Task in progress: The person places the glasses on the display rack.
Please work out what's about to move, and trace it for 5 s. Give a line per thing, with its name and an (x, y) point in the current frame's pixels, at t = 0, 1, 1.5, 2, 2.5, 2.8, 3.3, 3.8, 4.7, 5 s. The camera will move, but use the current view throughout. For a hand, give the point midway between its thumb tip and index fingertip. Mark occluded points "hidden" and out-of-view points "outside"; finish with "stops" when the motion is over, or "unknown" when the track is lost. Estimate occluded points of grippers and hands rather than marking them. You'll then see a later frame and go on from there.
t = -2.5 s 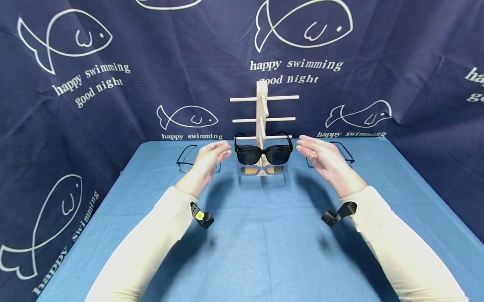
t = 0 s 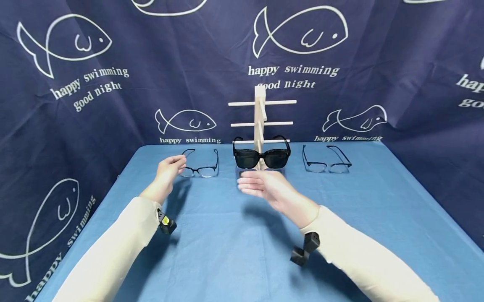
left hand: (188, 157) (183, 158) (180, 159) (178, 159) (175, 161) (176, 161) (180, 163) (181, 165) (174, 165) (171, 165)
right hand: (249, 174) (226, 170) (223, 168) (222, 163) (221, 163) (221, 163) (218, 165) (216, 165) (212, 166) (210, 166)

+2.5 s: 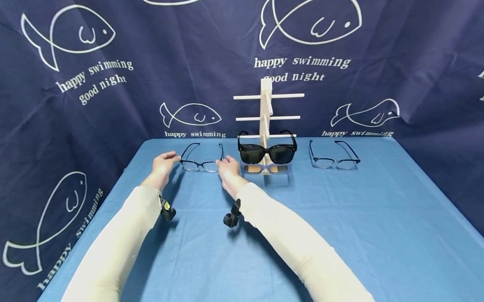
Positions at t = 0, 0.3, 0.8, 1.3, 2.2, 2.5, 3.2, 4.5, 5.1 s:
black thin-framed eyeglasses: (200, 165) (201, 164) (201, 163) (201, 164) (197, 166) (195, 166) (192, 170) (224, 159) (260, 150)
left hand: (180, 155) (181, 155) (185, 157) (186, 159) (179, 159) (176, 159) (171, 162) (173, 155) (186, 151)
right hand: (226, 158) (225, 157) (222, 159) (221, 159) (217, 161) (215, 161) (212, 162) (226, 155) (240, 152)

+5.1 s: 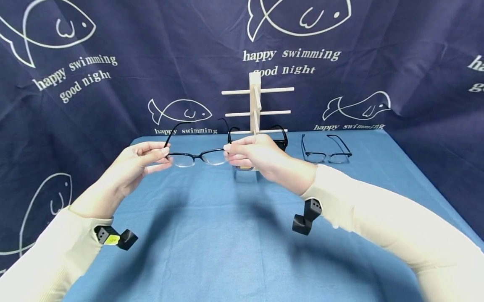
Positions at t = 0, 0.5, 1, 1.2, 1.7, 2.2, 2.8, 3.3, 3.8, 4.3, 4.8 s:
black thin-framed eyeglasses: (197, 157) (208, 155) (217, 152) (221, 150) (231, 146) (242, 140) (251, 132) (256, 126) stops
left hand: (173, 149) (182, 147) (191, 143) (195, 142) (207, 137) (217, 129) (224, 123) (230, 119) (232, 120) stops
right hand: (229, 148) (242, 146) (251, 141) (256, 139) (269, 137) (278, 132) (286, 124) (289, 118) (289, 120) stops

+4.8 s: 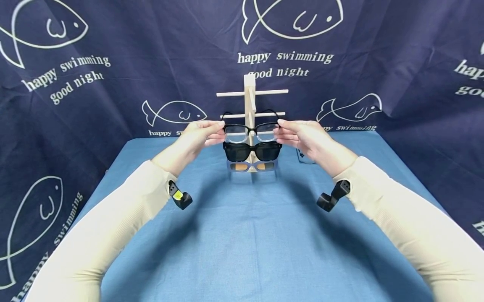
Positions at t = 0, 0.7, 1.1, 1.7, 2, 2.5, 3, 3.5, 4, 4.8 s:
left hand: (228, 124) (222, 125) (219, 131) (234, 151) (244, 154) (265, 158) (281, 160) (299, 167) (309, 162) (305, 155)
right hand: (282, 123) (287, 123) (292, 122) (298, 125) (302, 126) (311, 127) (318, 131) (320, 139) (330, 138) (355, 142)

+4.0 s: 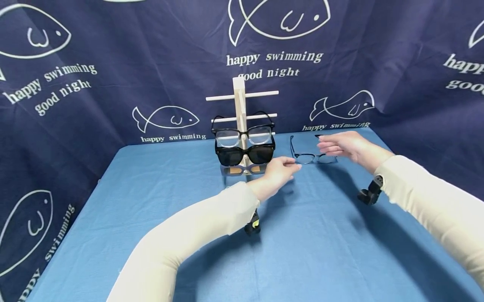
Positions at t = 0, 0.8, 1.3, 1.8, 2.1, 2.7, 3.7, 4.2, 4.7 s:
black half-rim eyeglasses: (316, 157) (316, 157) (316, 157) (316, 157) (316, 158) (319, 162) (329, 155) (338, 152) (336, 145)
left hand: (304, 163) (299, 155) (296, 152) (299, 155) (302, 155) (305, 157) (311, 147) (317, 141) (316, 133)
right hand: (323, 137) (349, 140) unknown

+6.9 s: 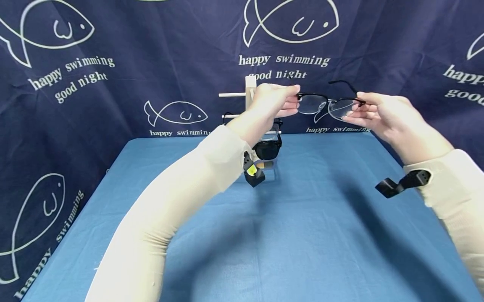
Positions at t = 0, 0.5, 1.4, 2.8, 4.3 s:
black half-rim eyeglasses: (329, 102) (308, 98) (268, 93) (256, 107) hidden
left hand: (305, 89) (281, 83) (241, 82) (231, 100) unknown
right hand: (360, 96) (338, 89) (299, 83) (287, 96) unknown

